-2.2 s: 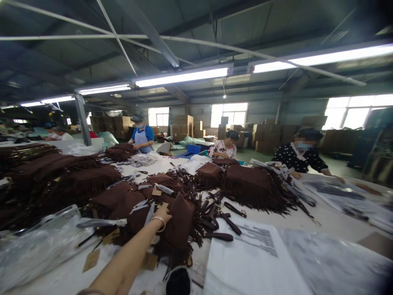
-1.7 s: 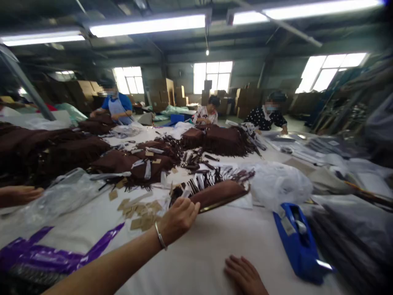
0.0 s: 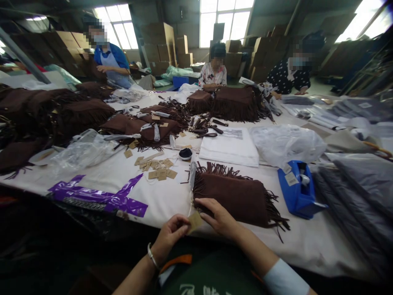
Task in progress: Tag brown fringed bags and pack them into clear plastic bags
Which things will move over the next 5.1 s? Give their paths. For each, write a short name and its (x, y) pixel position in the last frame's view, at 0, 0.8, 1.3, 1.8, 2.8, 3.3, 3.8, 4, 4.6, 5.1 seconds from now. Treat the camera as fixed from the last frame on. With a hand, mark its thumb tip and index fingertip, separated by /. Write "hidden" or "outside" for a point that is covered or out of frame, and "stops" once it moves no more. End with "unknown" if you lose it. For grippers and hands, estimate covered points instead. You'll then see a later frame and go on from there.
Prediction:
brown fringed bag with paper tag: (233, 199) (234, 199) (237, 197) (236, 197) (240, 193) (238, 197) (234, 197) (229, 197) (235, 197) (232, 196)
left hand: (188, 227)/(189, 224) (188, 189)/(186, 188) (176, 182)/(175, 183) (214, 225)/(218, 217) (197, 203)/(199, 206) (196, 190)/(202, 189) (200, 177)/(207, 180) (192, 176)/(202, 177) (217, 194)/(217, 183) (233, 218)/(248, 201)
right hand: (203, 217)/(197, 203) (207, 216)/(204, 197) (218, 201)/(210, 189) (215, 207)/(209, 195) (222, 199)/(210, 188) (225, 210)/(209, 193) (222, 213)/(206, 198) (217, 212)/(204, 200) (223, 214)/(218, 199) (291, 221)/(278, 214)

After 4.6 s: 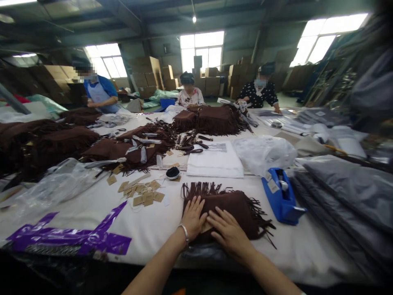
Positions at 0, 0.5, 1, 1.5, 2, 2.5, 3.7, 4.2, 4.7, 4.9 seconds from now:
brown fringed bag with paper tag: (222, 215) (218, 214) (220, 215) (216, 218) (219, 218) (216, 218) (216, 221) (220, 223) (217, 221) (215, 220)
left hand: (205, 214)/(205, 201) (223, 238)/(235, 217) (219, 230)/(238, 219) (220, 237)/(240, 230) (194, 208)/(197, 206) (190, 185)/(192, 195) (205, 232)/(210, 223) (192, 227)/(197, 225) (193, 236)/(201, 227) (185, 250)/(191, 240)
right hand: (211, 236)/(205, 220) (275, 232)/(264, 227) (270, 211)/(247, 206) (242, 201)/(236, 191) (268, 202)/(251, 201) (234, 183)/(229, 195) (209, 209)/(203, 197) (205, 216)/(200, 205) (203, 219)/(195, 208) (212, 237)/(202, 215)

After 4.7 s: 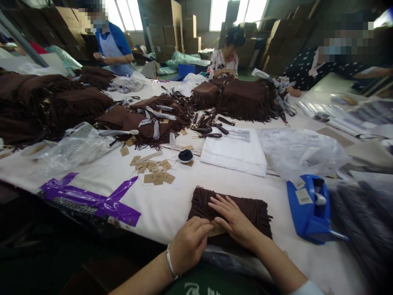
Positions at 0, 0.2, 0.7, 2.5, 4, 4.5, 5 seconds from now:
brown fringed bag with paper tag: (230, 221) (228, 220) (233, 219) (235, 195) (224, 216) (225, 223) (229, 231)
clear plastic packing bag: (234, 150) (234, 150) (234, 150) (237, 144) (232, 179) (226, 209) (232, 228)
left hand: (203, 234)/(214, 227) (194, 246)/(201, 238) (202, 235)/(208, 233) (220, 145)/(221, 148) (205, 175)/(203, 180) (186, 210)/(190, 209) (182, 237)/(187, 232)
right hand: (216, 218)/(208, 203) (224, 241)/(217, 215) (233, 247)/(224, 227) (226, 198)/(221, 185) unknown

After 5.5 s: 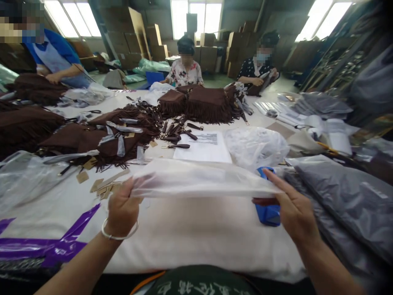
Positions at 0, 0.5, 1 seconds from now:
brown fringed bag with paper tag: (200, 216) (199, 198) (201, 196)
clear plastic packing bag: (200, 180) (200, 216) (200, 214)
left hand: (147, 182)/(149, 172) (178, 245)/(179, 255) (236, 237)/(235, 235)
right hand: (272, 188)/(266, 172) (240, 244)/(236, 228) (246, 244)/(239, 227)

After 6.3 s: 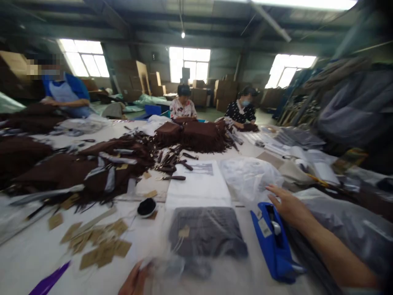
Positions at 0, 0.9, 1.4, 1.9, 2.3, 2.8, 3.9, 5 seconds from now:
brown fringed bag with paper tag: (206, 236) (210, 255) (215, 247) (209, 237) (206, 238) (206, 238) (207, 268) (205, 266)
clear plastic packing bag: (203, 250) (207, 284) (216, 274) (207, 267) (207, 271) (208, 276) (210, 278) (208, 272)
small translucent white packet: hidden outside (223, 279) (208, 258) (200, 245) (200, 245) hidden hidden
left hand: (153, 256)/(153, 254) outside outside outside outside outside (196, 271)/(192, 274) (197, 270)/(191, 269)
right hand: (267, 197)/(263, 189) outside unknown

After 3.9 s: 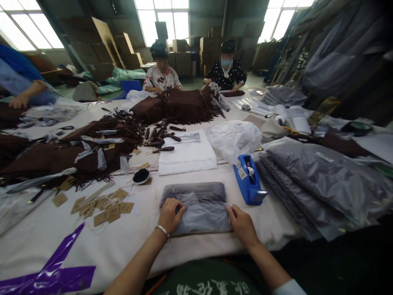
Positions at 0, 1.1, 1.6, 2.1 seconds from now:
piece of clear tape: hidden (261, 188) (269, 199) (197, 192)
right hand: (228, 208)/(228, 215) (272, 188)/(266, 184) (269, 202)/(281, 191) (206, 203)/(194, 186)

